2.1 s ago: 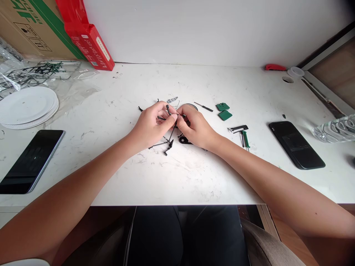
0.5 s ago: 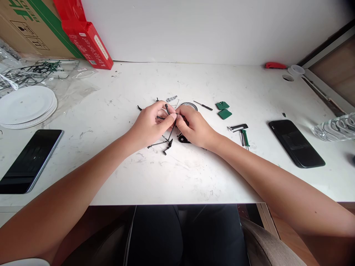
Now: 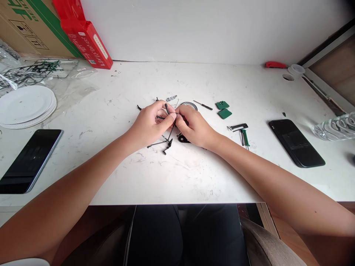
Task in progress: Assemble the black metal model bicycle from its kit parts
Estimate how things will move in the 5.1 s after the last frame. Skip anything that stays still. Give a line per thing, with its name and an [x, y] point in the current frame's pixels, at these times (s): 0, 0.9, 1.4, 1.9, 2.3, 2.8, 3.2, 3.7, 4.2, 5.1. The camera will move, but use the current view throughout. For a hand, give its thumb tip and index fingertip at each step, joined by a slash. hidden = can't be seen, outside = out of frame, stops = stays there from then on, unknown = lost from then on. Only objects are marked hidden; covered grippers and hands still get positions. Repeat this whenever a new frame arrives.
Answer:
black model bicycle frame: [168, 124] [168, 124] [168, 125] [168, 125] [168, 124] [168, 125] [168, 124] [168, 121] [173, 120] [166, 117]
left hand: [176, 116]/[173, 116] [176, 116]/[173, 116] [176, 116]/[173, 116] [176, 117]/[174, 116] [176, 117]/[174, 117] [176, 116]/[174, 116] [177, 116]/[173, 114] [177, 112]/[172, 106] [181, 112]/[178, 108] [173, 98]/[172, 109]
right hand: [176, 116]/[180, 123] [176, 115]/[180, 124] [176, 115]/[179, 124] [175, 115]/[179, 125] [176, 115]/[178, 125] [175, 115]/[179, 124] [176, 114]/[181, 122] [177, 107]/[177, 107] [180, 104]/[176, 108] [174, 114]/[173, 104]

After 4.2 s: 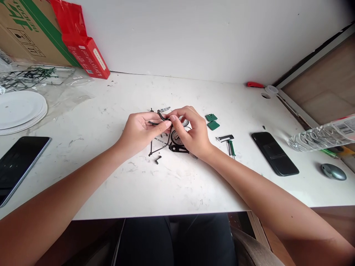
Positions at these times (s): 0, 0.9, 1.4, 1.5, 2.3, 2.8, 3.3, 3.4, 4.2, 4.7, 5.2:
black model bicycle frame: [165, 132] [159, 128] [161, 127] [161, 127] [129, 102] [134, 106] [141, 111] [143, 112] [159, 123] [161, 125] [162, 128]
left hand: [173, 124]/[171, 120] [166, 112]/[165, 121] [170, 115]/[168, 120] [171, 116]/[169, 120] [129, 78]/[129, 83] [138, 84]/[137, 91] [149, 94]/[148, 97] [150, 96]/[150, 99] [165, 114]/[164, 109] [170, 120]/[168, 113] [172, 124]/[169, 115]
right hand: [172, 118]/[169, 120] [167, 125]/[166, 116] [172, 121]/[169, 119] [172, 121]/[169, 120] [164, 129]/[164, 131] [160, 151]/[160, 156] [162, 149]/[162, 156] [165, 147]/[165, 155] [175, 115]/[173, 116] [173, 115]/[171, 117] [171, 115]/[170, 118]

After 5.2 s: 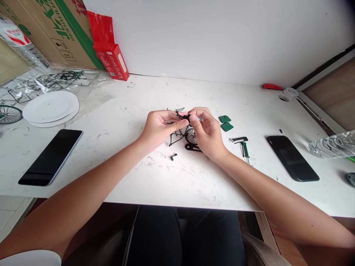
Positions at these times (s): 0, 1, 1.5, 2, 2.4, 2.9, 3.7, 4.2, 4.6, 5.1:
black model bicycle frame: [180, 127] [179, 125] [178, 124] [171, 120] [168, 119] [166, 125] [165, 128] stops
small black screwdriver: hidden hidden hidden hidden [207, 117] [195, 108] [191, 116] stops
left hand: [191, 123]/[187, 115] [188, 118]/[185, 114] [186, 115]/[185, 112] [177, 105]/[176, 107] [174, 103]/[173, 106] [178, 113]/[177, 117] [178, 119]/[178, 121] [178, 119]/[178, 122] [178, 120]/[179, 123] [180, 122]/[179, 124]
right hand: [191, 115]/[188, 118] [187, 118]/[186, 117] [184, 122]/[185, 114] [197, 109]/[197, 116] [201, 117]/[209, 121] [202, 105]/[198, 106] [199, 112]/[194, 114] [198, 113]/[193, 116] stops

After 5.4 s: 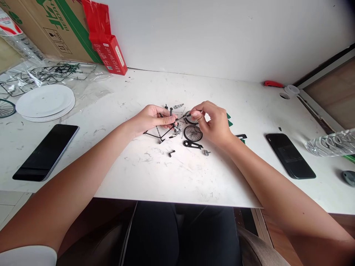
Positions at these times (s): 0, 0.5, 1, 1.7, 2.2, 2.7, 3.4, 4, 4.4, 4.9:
small black screwdriver: [189, 115] [190, 118] [190, 117] [187, 119] [189, 119] [186, 120] [189, 120] [187, 120] [189, 120] [199, 109]
right hand: [193, 111]/[192, 117] [192, 110]/[196, 126] [187, 118]/[191, 119] [186, 117]/[193, 129] [184, 121]/[193, 124] [182, 118]/[195, 128] [183, 121]/[191, 125] [183, 119]/[191, 125] [183, 121]/[192, 124] [194, 107]/[199, 114]

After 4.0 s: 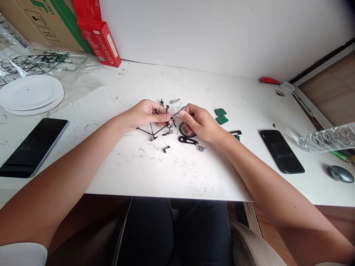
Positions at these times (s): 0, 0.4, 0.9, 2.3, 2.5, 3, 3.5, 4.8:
black model bicycle frame: [156, 124] [156, 124] [159, 123] [158, 123] [159, 123] [158, 123] [159, 103] [175, 100]
spoked model bicycle wheel: [186, 112] [186, 112] [186, 112] [190, 112] [193, 110] [191, 110] [191, 114] [190, 106]
small black screwdriver: [182, 115] [184, 115] [194, 104] hidden hidden hidden hidden hidden
left hand: [175, 119]/[173, 119] [176, 120]/[172, 119] [175, 119]/[174, 117] [174, 119]/[175, 115] [174, 118]/[174, 116] [176, 119]/[175, 116] [170, 103]/[172, 96] [172, 99]/[160, 90]
right hand: [178, 114]/[187, 121] [177, 116]/[188, 119] [189, 101]/[194, 109] [184, 115]/[186, 108] [188, 114]/[189, 99] [186, 111]/[185, 100] [183, 109]/[180, 112] [193, 97]/[185, 108]

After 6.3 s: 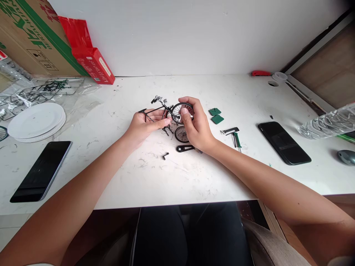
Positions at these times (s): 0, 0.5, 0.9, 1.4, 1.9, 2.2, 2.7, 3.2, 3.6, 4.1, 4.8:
black model bicycle frame: [158, 112] [158, 113] [157, 113] [156, 111] [155, 110] [155, 110] [155, 110] [146, 102] [142, 102] [145, 104] [150, 107]
spoked model bicycle wheel: [182, 113] [180, 116] [178, 118] [178, 117] [177, 117] [178, 117] [177, 118] [169, 108] [164, 105] [167, 107] [169, 111]
left hand: [172, 121]/[167, 113] [172, 125]/[169, 117] [173, 122]/[170, 120] [171, 121]/[168, 119] [170, 120]/[166, 119] [172, 119]/[165, 121] [171, 118]/[164, 121] [162, 108]/[159, 111] [157, 106]/[154, 109] [161, 108]/[157, 111] [165, 112]/[160, 114]
right hand: [184, 109]/[179, 100] [181, 110]/[175, 105] [181, 113]/[173, 106] [172, 129]/[173, 104] [171, 132]/[171, 105] [170, 132]/[172, 104] [169, 132]/[171, 104] [187, 107]/[188, 88] [170, 138]/[172, 132] [172, 140]/[174, 142] [172, 118]/[174, 123]

